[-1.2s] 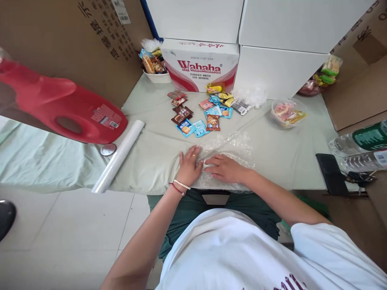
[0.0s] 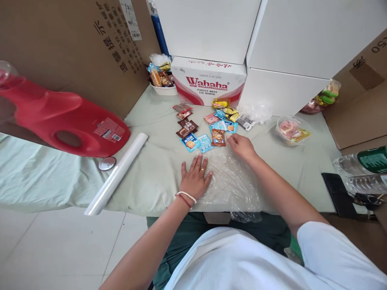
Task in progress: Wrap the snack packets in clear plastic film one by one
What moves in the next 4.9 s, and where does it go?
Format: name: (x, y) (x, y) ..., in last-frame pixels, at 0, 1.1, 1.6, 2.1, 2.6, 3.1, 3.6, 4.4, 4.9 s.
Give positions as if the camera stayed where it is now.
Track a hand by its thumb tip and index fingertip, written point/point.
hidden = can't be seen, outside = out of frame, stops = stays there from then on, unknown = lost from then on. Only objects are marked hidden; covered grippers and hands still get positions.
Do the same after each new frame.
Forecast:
clear plastic film sheet: (233, 182) (226, 182) (226, 182) (226, 182) (226, 182) (226, 182) (226, 182) (226, 182) (224, 187)
orange-brown snack packet: (218, 138) (196, 112) (192, 113) (186, 114) (226, 154) (236, 167) (215, 171) (222, 177) (224, 177)
red snack packet: (184, 114) (184, 114) (184, 114) (185, 117) (218, 161) (222, 171) (211, 168) (221, 172) (234, 178)
left hand: (210, 173)/(208, 159) (209, 173)/(208, 159) (210, 173)/(208, 160) (209, 173)/(208, 160) (209, 172)/(206, 159) (207, 171)/(206, 158) (206, 172)/(206, 158) (204, 171)/(203, 158) (191, 206)/(204, 192)
right hand: (226, 138)/(227, 145) (195, 114)/(197, 113) (189, 113)/(192, 114) (185, 115)/(188, 114) (227, 156)/(230, 153) (235, 172)/(240, 170) (218, 179)/(212, 168) (233, 199)/(231, 177) (249, 205)/(242, 204)

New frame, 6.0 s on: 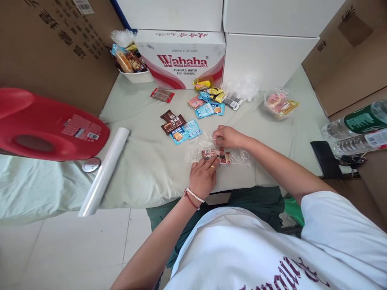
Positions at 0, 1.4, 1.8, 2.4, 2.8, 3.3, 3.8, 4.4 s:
clear plastic film sheet: (219, 156) (220, 158) (224, 162) (230, 162) (279, 216) (320, 212) (320, 212) hidden
orange-brown snack packet: (213, 156) (210, 156) (209, 167) (205, 166) (203, 155) stops
red snack packet: (224, 158) (224, 154) (220, 165) (218, 154) (218, 150) stops
clear plastic film sheet: hidden hidden hidden hidden hidden (242, 87) (241, 85) (231, 158)
left hand: (214, 169)/(221, 158) (208, 169)/(210, 169) (200, 170)/(202, 170) (190, 155)/(192, 158) (221, 180)/(227, 176) (214, 169)/(220, 167) (204, 177)/(209, 174) (228, 166)/(218, 162)
right hand: (216, 142)/(215, 142) (226, 165)/(226, 147) (245, 168)/(239, 167) (254, 159)/(247, 154) (292, 214)/(295, 220) (256, 120)/(258, 125) (244, 79)/(243, 83) (242, 157)/(244, 158)

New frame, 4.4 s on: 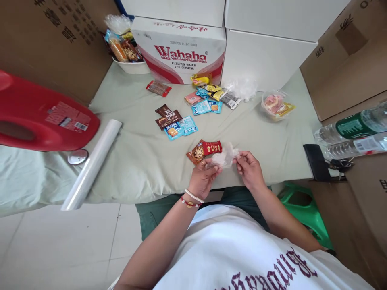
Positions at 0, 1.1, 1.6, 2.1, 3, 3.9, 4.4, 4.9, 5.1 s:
orange-brown snack packet: (197, 153) (197, 153) (197, 153) (197, 153) (197, 153) (228, 142) (298, 140) (261, 143) (254, 144)
red snack packet: (212, 147) (212, 147) (212, 147) (212, 147) (212, 147) (228, 139) (310, 132) (264, 140) (256, 141)
clear plastic film sheet: (225, 157) (214, 174) (211, 176) (209, 176) (186, 184) (169, 196) (235, 154) (220, 143) (218, 142)
left hand: (222, 165)/(212, 160) (213, 170)/(207, 165) (202, 162)/(205, 167) (179, 161)/(182, 167) (152, 175)/(157, 176) (141, 168)/(155, 172) (203, 118)/(213, 123) (189, 139)/(191, 142) (195, 145)/(181, 133)
right hand: (236, 156)/(238, 158) (212, 162)/(213, 164) (217, 171)/(216, 165) (237, 159)/(241, 160) (226, 149)/(226, 147) (226, 147)/(224, 135) (317, 142)/(280, 130) (262, 133)/(258, 137) (254, 144)/(248, 138)

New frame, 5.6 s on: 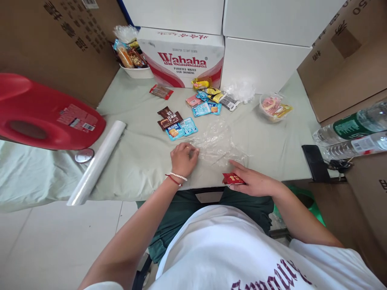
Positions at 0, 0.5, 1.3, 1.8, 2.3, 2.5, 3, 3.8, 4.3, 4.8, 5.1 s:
orange-brown snack packet: (235, 180) (241, 161) (215, 158) (216, 149) (216, 150) (216, 150) (207, 152) (213, 153) (211, 151) (216, 149) (216, 150)
red snack packet: (232, 178) (239, 159) (219, 157) (222, 143) (219, 147) (219, 148) (212, 150) (219, 146) (216, 151) (220, 147) (220, 149)
clear plastic film sheet: (218, 147) (216, 150) (210, 156) (210, 156) (210, 156) (210, 156) (210, 156) (215, 144) (212, 143) (216, 142) (215, 145)
left hand: (197, 151)/(196, 151) (201, 169)/(198, 146) (198, 172)/(196, 145) (195, 160)/(195, 143) (200, 166)/(197, 147) (200, 166)/(195, 145) (190, 162)/(190, 146) (192, 142)/(193, 144) (189, 155)/(192, 148) (212, 159)/(220, 152) (213, 159)/(221, 153)
right hand: (229, 190)/(230, 183) (236, 168)/(230, 158) (221, 159)/(214, 153) (217, 147)/(221, 143) (219, 158)/(217, 144) (220, 154)/(220, 147) (211, 159)/(208, 142) (236, 141)/(234, 141) (217, 144)/(216, 146) (217, 132)/(219, 127) (217, 141)/(209, 142)

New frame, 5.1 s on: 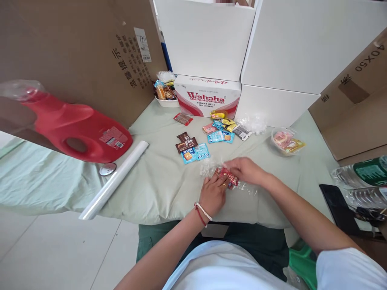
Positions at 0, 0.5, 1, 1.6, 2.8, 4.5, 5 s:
orange-brown snack packet: (226, 178) (220, 174) (223, 172) (219, 173) (288, 141) hidden (294, 141)
red snack packet: (230, 177) (223, 173) (227, 171) (220, 171) (286, 138) hidden (291, 139)
clear plastic film sheet: (227, 175) (220, 173) (229, 172) (220, 173) (287, 140) hidden (292, 140)
white plastic bowl: (168, 101) (168, 101) (168, 101) (168, 101) (168, 101) (164, 114) (193, 141)
pile of assorted snack packets: (165, 91) (165, 91) (165, 91) (165, 91) (165, 91) (162, 106) (192, 130)
left hand: (223, 187)/(231, 182) (208, 173)/(196, 165) (234, 187)/(234, 174) (230, 191)/(233, 177) (191, 193)/(194, 189) (166, 124)/(170, 121) (190, 145)/(190, 150)
right hand: (229, 169)/(221, 169) (226, 184)/(213, 181) (234, 189)/(227, 186) (226, 170)/(224, 171) (294, 136)/(293, 135) unknown

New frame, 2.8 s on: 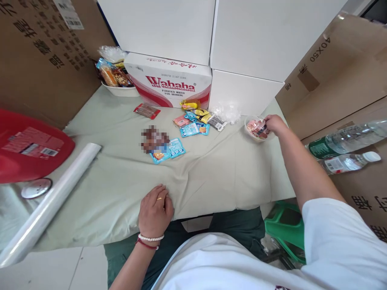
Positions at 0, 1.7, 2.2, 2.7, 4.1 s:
white plastic bowl: (121, 89) (118, 107) (162, 138) (182, 115) (247, 159)
pile of assorted snack packets: (114, 75) (113, 94) (159, 125) (181, 153) (179, 132)
yellow cookie packet: hidden hidden (131, 87) (131, 87) (135, 99)
left hand: (167, 196)/(170, 192) (124, 120)/(129, 116) (158, 144)/(159, 149) (165, 120)/(167, 120) (131, 87)/(128, 80)

